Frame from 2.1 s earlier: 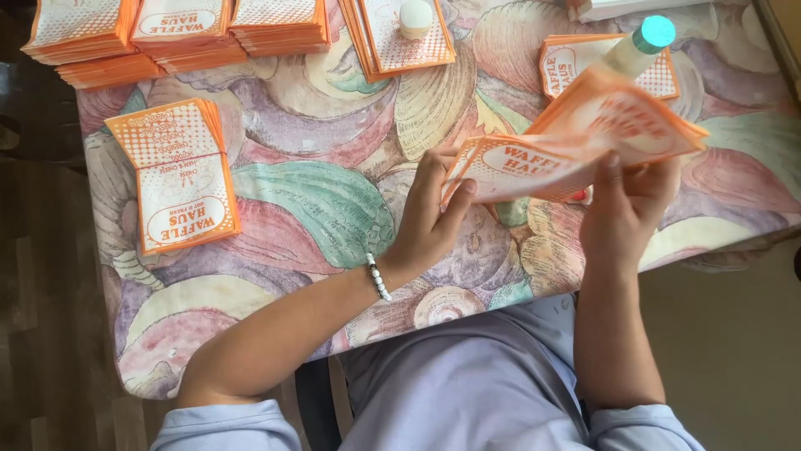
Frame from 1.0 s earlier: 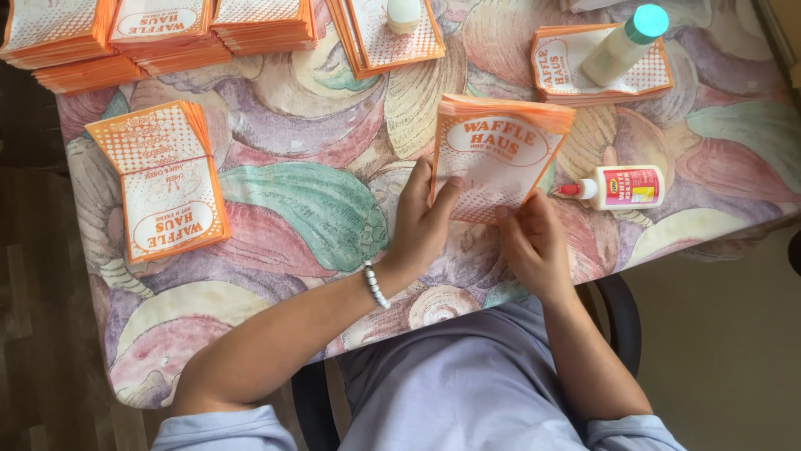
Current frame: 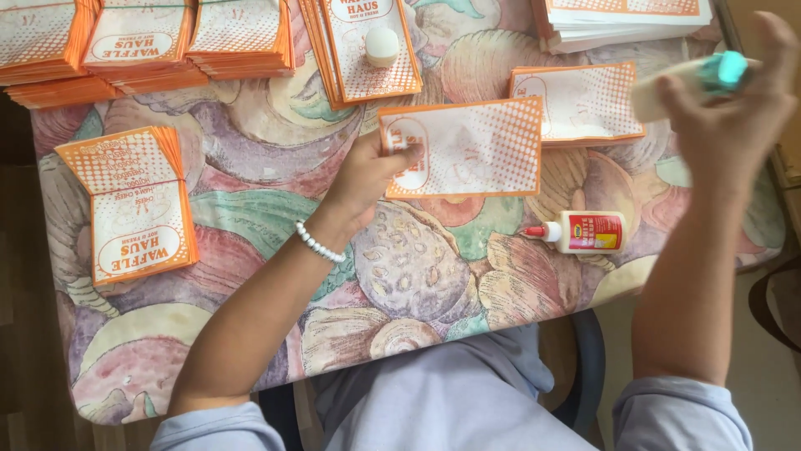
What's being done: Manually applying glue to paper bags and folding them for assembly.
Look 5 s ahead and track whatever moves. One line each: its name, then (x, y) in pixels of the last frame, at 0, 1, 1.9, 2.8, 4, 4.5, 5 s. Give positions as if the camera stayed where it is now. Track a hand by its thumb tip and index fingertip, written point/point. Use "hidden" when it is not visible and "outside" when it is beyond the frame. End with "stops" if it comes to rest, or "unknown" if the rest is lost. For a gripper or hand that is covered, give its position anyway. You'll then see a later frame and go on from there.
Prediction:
small bunch of orange and white paper bags: (463, 149) (581, 96) hidden hidden hidden hidden hidden
thick stack of orange and white paper bags: (578, 104) (578, 104) (588, 96) (590, 107) (563, 126) (573, 118) (574, 110)
bottle with teal cap: (686, 85) (741, 111) stops
left hand: (422, 149)/(415, 150) (545, 100)/(523, 110) (515, 115)/(515, 107) (539, 107)/(511, 82) (513, 118)/(505, 131) (553, 147)/(554, 44) (528, 151)/(546, 87)
right hand: (671, 77)/(755, 19) (615, 80)/(645, 104) (607, 80)/(613, 81) (606, 123)/(672, 47) (589, 148)/(597, 124) (601, 132)/(595, 118) (605, 147)/(651, 27)

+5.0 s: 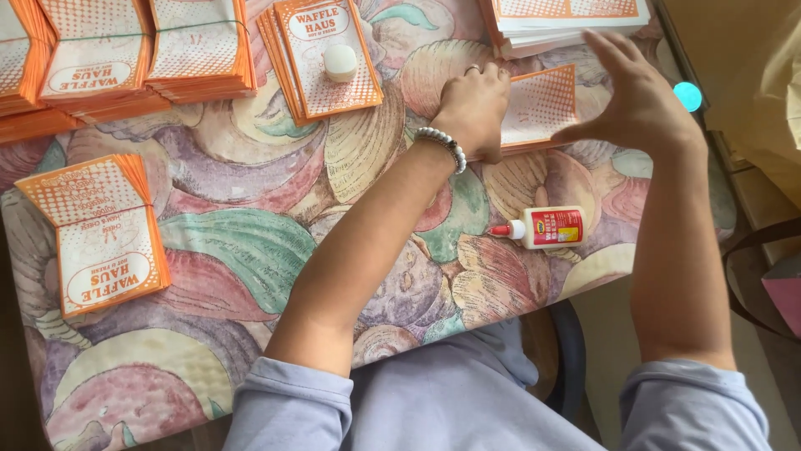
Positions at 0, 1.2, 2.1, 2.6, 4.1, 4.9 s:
bottle with teal cap: (683, 99) (683, 99) (654, 110) (543, 86) (541, 94) (541, 94)
left hand: (488, 151)/(499, 90) (501, 160)/(497, 75) (501, 162)/(495, 80) (506, 137)/(502, 79) (508, 121)/(504, 71) (514, 122)/(505, 64)
right hand: (554, 143)/(586, 29) (570, 160)/(587, 40) (628, 113)/(678, 80) (516, 98)/(559, 77) (562, 151)/(533, 63) (563, 157)/(539, 55)

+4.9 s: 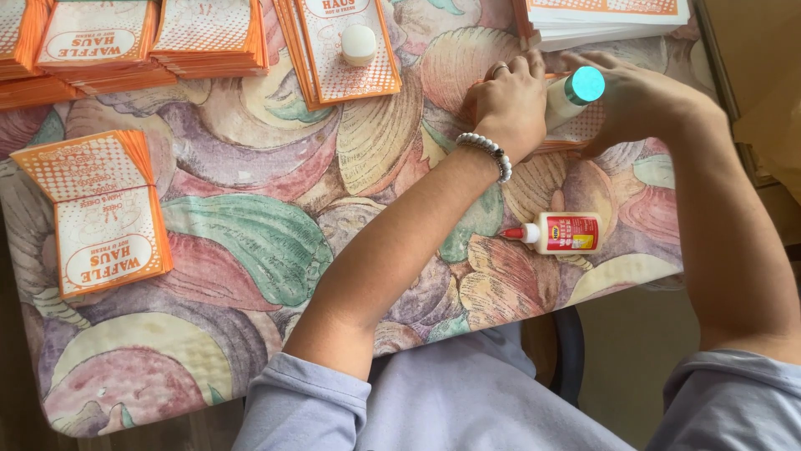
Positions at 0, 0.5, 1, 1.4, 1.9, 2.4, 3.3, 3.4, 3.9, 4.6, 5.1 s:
small white-capped jar: (358, 44) (358, 44) (358, 44) (358, 44) (355, 43) (345, 63) stops
small bunch of orange and white paper bags: hidden hidden hidden (293, 32) (289, 37) outside (337, 146) (339, 146) (324, 167) (371, 198) (388, 213)
left hand: (535, 120)/(532, 57) (297, 55)/(314, 47) (311, 91)/(314, 58) (327, 82)/(321, 62) (329, 74)/(326, 73) outside (340, 141)/(332, 129) (341, 145)/(328, 131) (357, 167)/(354, 149) (377, 187)/(365, 170) (383, 200)/(369, 165)
right hand: (585, 162)/(569, 51) (380, 98)/(371, 50) (341, 78)/(339, 74) (342, 72)/(347, 73) (344, 46)/(356, 32) (340, 78)/(357, 69) (393, 140)/(402, 114) (402, 133)/(413, 106) (369, 165)/(375, 120) (578, 164)/(657, 44) (574, 149)/(626, 53)

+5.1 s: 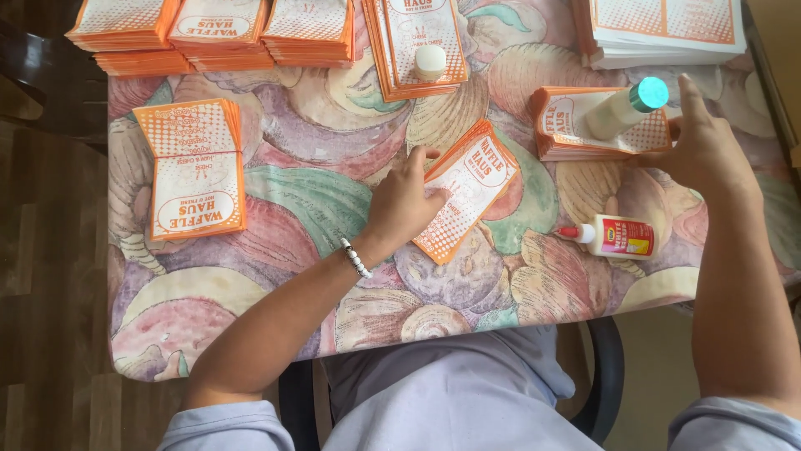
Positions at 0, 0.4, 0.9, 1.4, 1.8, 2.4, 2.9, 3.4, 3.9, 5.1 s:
thick stack of orange and white paper bags: (601, 123) (600, 123) (601, 123) (614, 126) (618, 127) (620, 122) (618, 123) (610, 119) (607, 104) (604, 111)
bottle with teal cap: (625, 109) (625, 109) (625, 109) (625, 109) (629, 109) (626, 97) (627, 106) (634, 90) (637, 83) (617, 87)
left hand: (445, 192)/(435, 159) (443, 192)/(436, 156) (433, 184)/(435, 127) (582, 177)/(593, 54) (559, 162)/(596, 68) (566, 164)/(586, 78) (569, 170)/(586, 92) (611, 63)/(553, 49) (570, 112)/(553, 96) (548, 150)/(570, 67)
right hand: (632, 162)/(687, 75) (632, 160)/(674, 74) (645, 142)/(673, 101) (628, 146)/(652, 140) (635, 141)/(664, 138) (633, 125)/(668, 129) (642, 126)/(643, 110) (647, 132)/(631, 105) (641, 118)/(638, 97) (635, 153)/(659, 59)

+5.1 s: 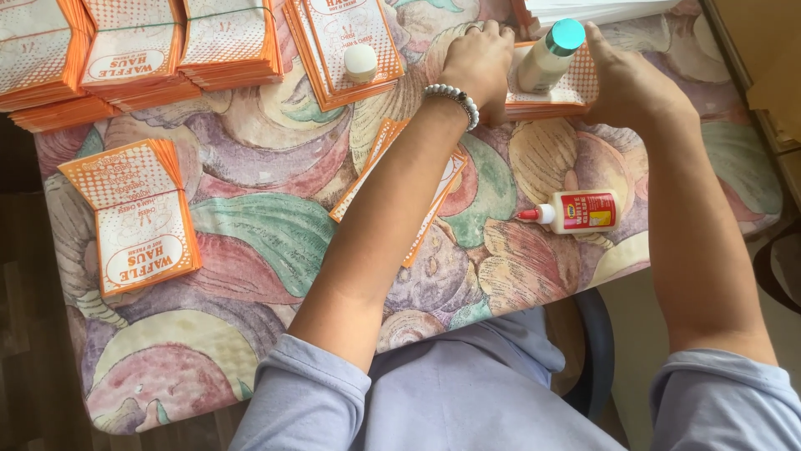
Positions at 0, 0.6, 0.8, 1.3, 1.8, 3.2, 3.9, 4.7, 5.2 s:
small bunch of orange and white paper bags: (400, 190) (400, 190) (400, 190) (396, 181) (445, 184) (418, 144) (418, 122) stops
single Waffle Haus paper bag sheet: hidden hidden hidden hidden hidden (474, 141) (433, 181) (416, 198) (429, 203)
left hand: (498, 129)/(506, 40) (503, 131)/(497, 44) (511, 125)/(505, 15) (392, 191)/(361, 131) (421, 177)/(425, 164) (418, 164)/(394, 132) (392, 179)/(380, 130) (386, 224)/(427, 208) (433, 245)/(457, 211)
right hand: (580, 121)/(588, 19) (581, 118)/(581, 26) (589, 111)/(615, 15) (413, 241)/(436, 188) (444, 188)/(484, 128) (508, 156)/(507, 155) (412, 262)/(429, 191) (565, 228)/(560, 189) unknown

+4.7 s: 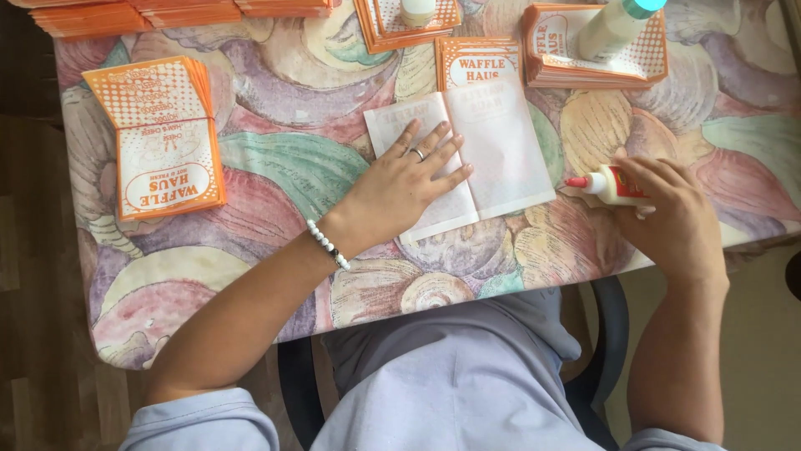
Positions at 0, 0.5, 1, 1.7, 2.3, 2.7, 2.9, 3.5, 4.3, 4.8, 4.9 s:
white glue bottle with red nozzle: (619, 184) hidden hidden (503, 247) (527, 239) (501, 252) (529, 239) (504, 251) (536, 233) (571, 226) (574, 224)
left hand: (424, 181)/(470, 168) (473, 206)/(503, 173) (436, 243)/(492, 206) (439, 250)/(491, 204) (437, 252)/(491, 205) (446, 255)/(489, 204) (438, 252)/(489, 203) (441, 254)/(489, 203) (437, 252)/(491, 204) stops

